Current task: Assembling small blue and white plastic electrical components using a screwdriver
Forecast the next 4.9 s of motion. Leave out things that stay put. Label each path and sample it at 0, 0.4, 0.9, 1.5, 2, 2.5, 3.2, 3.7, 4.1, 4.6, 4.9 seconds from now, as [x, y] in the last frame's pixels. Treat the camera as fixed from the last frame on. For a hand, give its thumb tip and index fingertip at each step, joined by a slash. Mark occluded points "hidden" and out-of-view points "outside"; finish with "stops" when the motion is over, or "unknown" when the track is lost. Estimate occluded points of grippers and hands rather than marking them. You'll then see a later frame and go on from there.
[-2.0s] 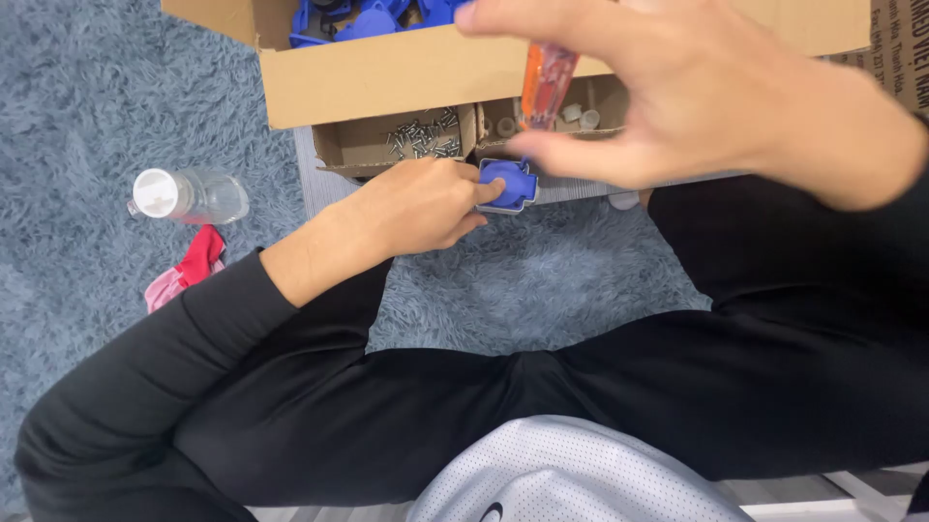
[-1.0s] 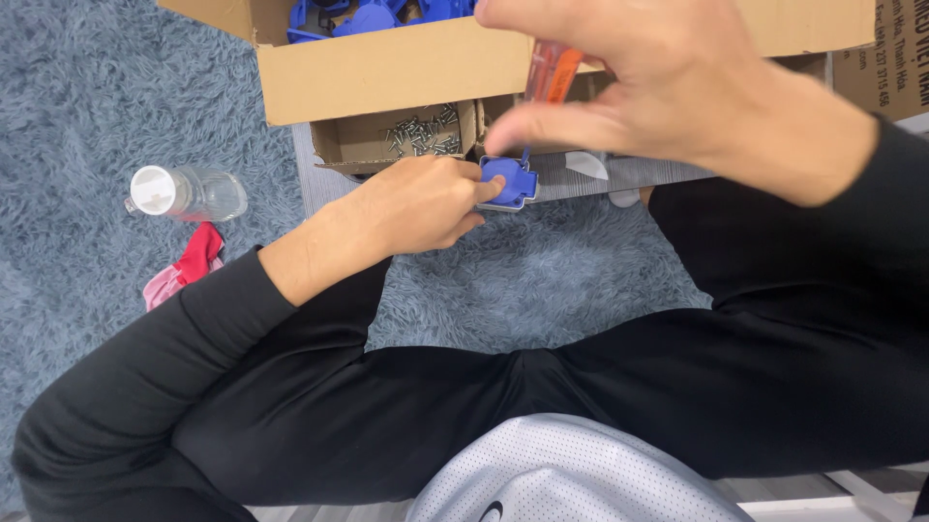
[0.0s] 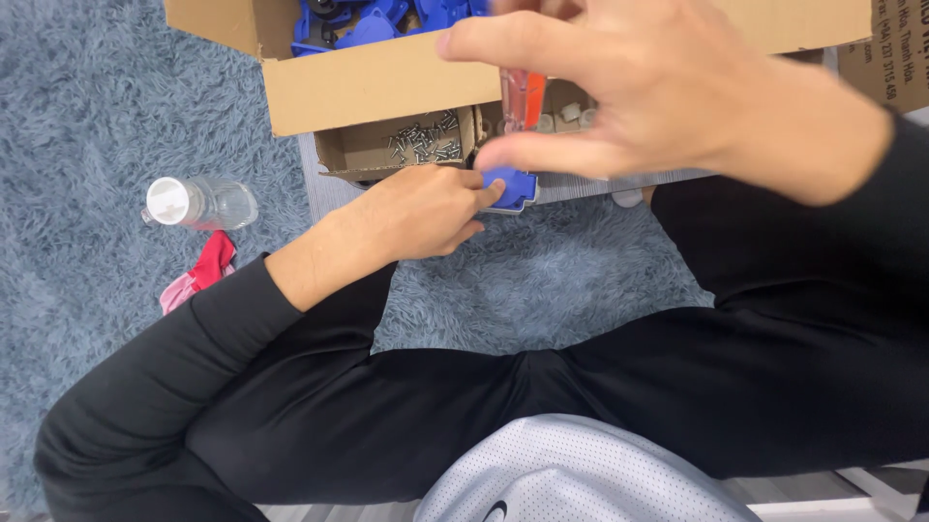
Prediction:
orange-handled screwdriver: [523, 104] [530, 100] [540, 116] [533, 97] [529, 103] [534, 113] [523, 108] [553, 37] [487, 97] [448, 112] [459, 103]
white socket box with blue lid: [508, 190] [506, 185] [506, 190] [508, 190] [508, 190] [507, 188] [507, 190] [502, 183] [487, 188] stops
left hand: [474, 228]/[492, 191] [478, 224]/[488, 189] [481, 220]/[497, 180] [481, 220]/[498, 180] [481, 221]/[496, 181] [483, 222]/[498, 180] [485, 225]/[500, 179] [490, 252]/[494, 183] [519, 299]/[531, 251] [519, 300]/[528, 253] [520, 284]/[512, 247]
right hand: [485, 154]/[456, 46] [522, 133]/[471, 62] [548, 140]/[470, 75] [511, 128]/[469, 49] [523, 144]/[475, 59] [542, 135]/[464, 74] [490, 150]/[477, 57] [541, 43]/outside [494, 128]/[466, 84] [467, 136]/[458, 112] [481, 127]/[461, 90]

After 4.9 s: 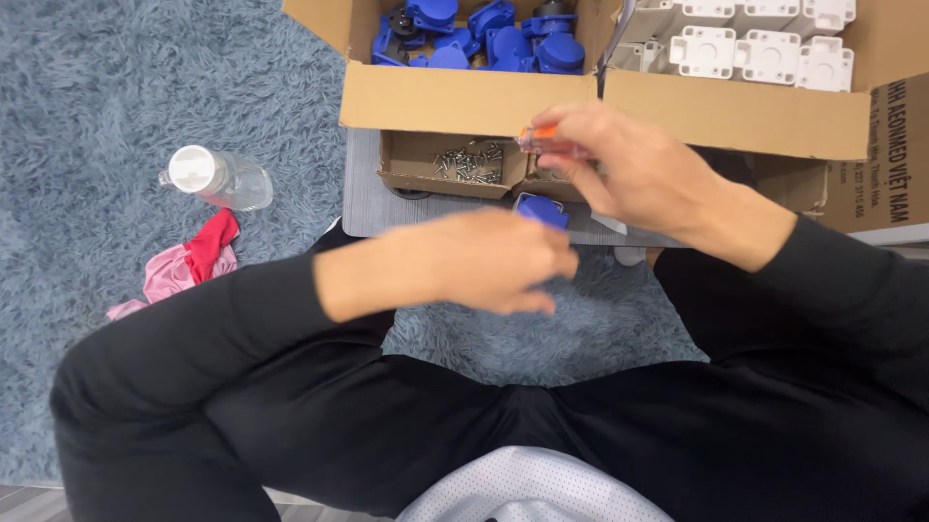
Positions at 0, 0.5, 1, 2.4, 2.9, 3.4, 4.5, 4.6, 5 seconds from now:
orange-handled screwdriver: [537, 141] [697, 47] outside hidden [689, 52] [635, 171] [623, 149] [628, 148] [635, 150]
white socket box with blue lid: [540, 212] [540, 212] [540, 212] [540, 212] [540, 212] [545, 227] stops
small silver screw: hidden [472, 119] [463, 48] [456, 30] [513, 128] [562, 248] hidden hidden hidden
left hand: [549, 313]/[546, 278] [482, 48]/[482, 24] [473, 59]/[466, 49] [450, 40]/[443, 30] [509, 135]/[501, 136] [513, 252]/[544, 220] [523, 231]/[537, 214] [526, 244]/[540, 213] [521, 255]/[541, 213]
right hand: [550, 165]/[544, 131] [775, 4]/outside outside unknown

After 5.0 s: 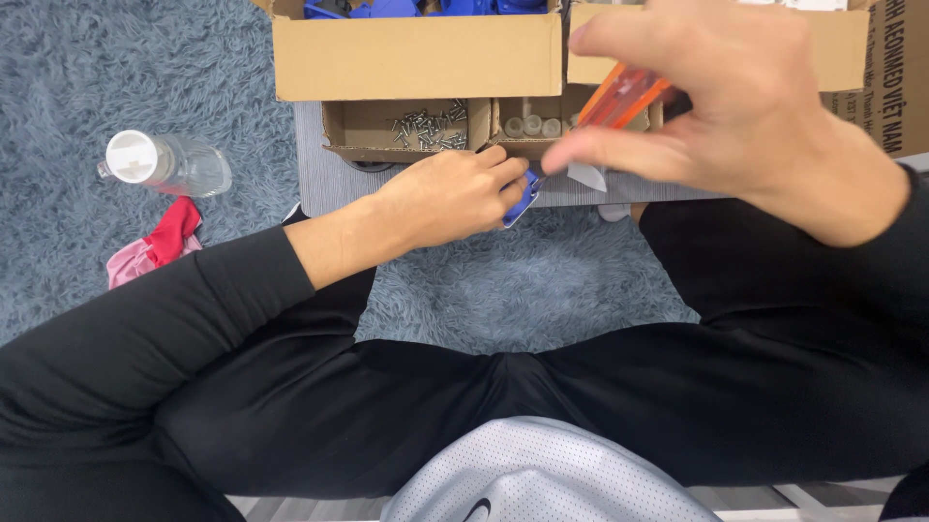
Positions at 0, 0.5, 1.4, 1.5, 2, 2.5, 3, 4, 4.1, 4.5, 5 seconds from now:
orange-handled screwdriver: [610, 104] [598, 107] [583, 109] [590, 111] [586, 122] [590, 133] [594, 129] [602, 131] stops
left hand: [497, 225]/[516, 179] [485, 187]/[512, 179] stops
right hand: [548, 163]/[584, 45] [586, 140]/[571, 24] [569, 143]/[560, 38] [561, 144]/[567, 52] [543, 177]/[536, 50] [558, 165]/[552, 91] [606, 154]/[541, 51] [603, 167]/[542, 78] [627, 154]/[548, 66] [581, 161]/[560, 81] [623, 144]/[556, 85]

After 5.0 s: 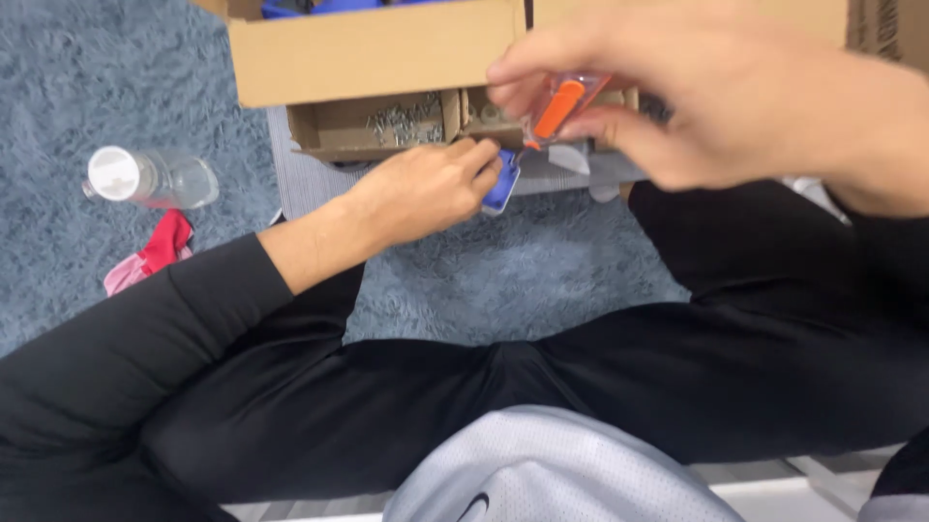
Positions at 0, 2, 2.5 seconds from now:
orange-handled screwdriver: [559, 110] [636, 29] [471, 75]
left hand: [461, 176]/[488, 162] [476, 180]/[495, 167] [517, 223]/[522, 228]
right hand: [578, 124]/[499, 69] [638, 0]/outside [480, 92]/[480, 45]

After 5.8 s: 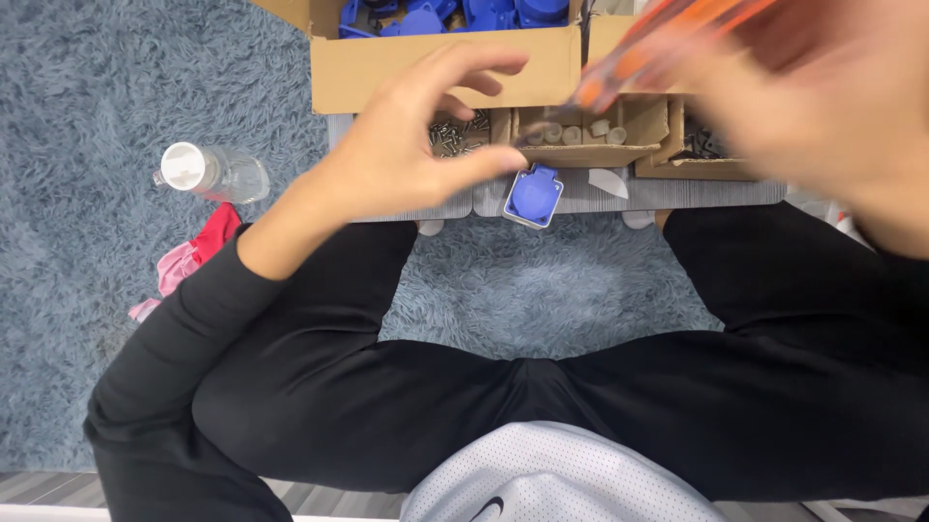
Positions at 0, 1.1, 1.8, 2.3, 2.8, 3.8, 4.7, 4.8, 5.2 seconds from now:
orange-handled screwdriver: hidden [489, 138] [499, 151] [506, 150] [514, 149] [516, 149] [501, 123] [504, 128] [513, 128]
left hand: [518, 159]/[524, 64] [520, 173]/[517, 92] [512, 178]/[522, 129] [546, 138]/[462, 134] [466, 175]/[498, 198] [454, 173]/[507, 190] [451, 144]/[495, 161] [444, 153]/[502, 172] [497, 186]/[516, 176]

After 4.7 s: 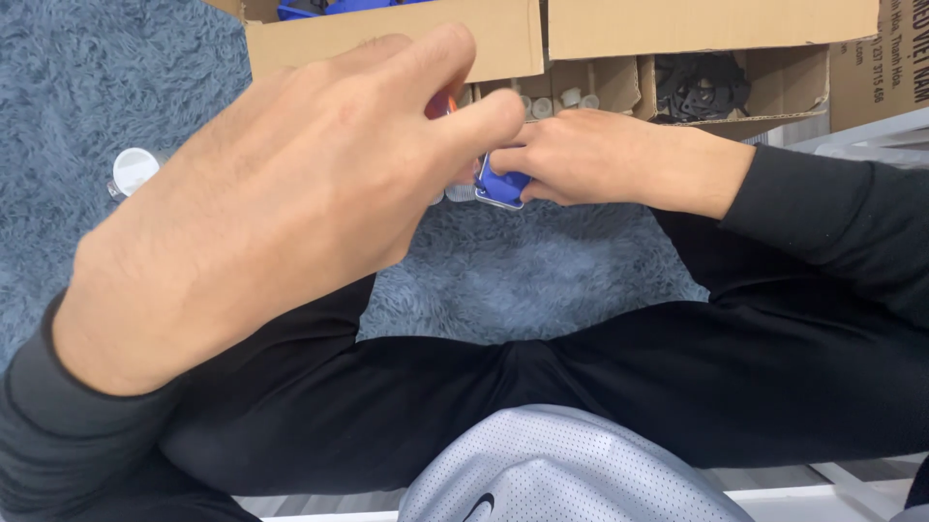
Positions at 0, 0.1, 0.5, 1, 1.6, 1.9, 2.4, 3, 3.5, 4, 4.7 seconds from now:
orange-handled screwdriver: [443, 106] [446, 112] [456, 110] [456, 111] [453, 158] [455, 150] [458, 135] [454, 134] [452, 134] [417, 93] [450, 146]
left hand: [391, 134]/[439, 150] [384, 145]/[448, 162] [447, 177]/[465, 164] [477, 150]/[453, 156] [539, 219]/[456, 102] [493, 121]/[437, 137] [411, 153]/[466, 176] [468, 123]/[423, 135] [377, 173]/[459, 177] [469, 121]/[414, 118] [444, 155]/[457, 130]
right hand: [528, 200]/[516, 175] [529, 201]/[504, 173] [516, 197]/[500, 174] [528, 201]/[509, 180] [526, 198]/[511, 172] [529, 202]/[496, 165] [520, 192]/[516, 172] [528, 202]/[501, 169] [521, 193]/[511, 173] [510, 207]/[500, 168] [507, 206]/[499, 164]

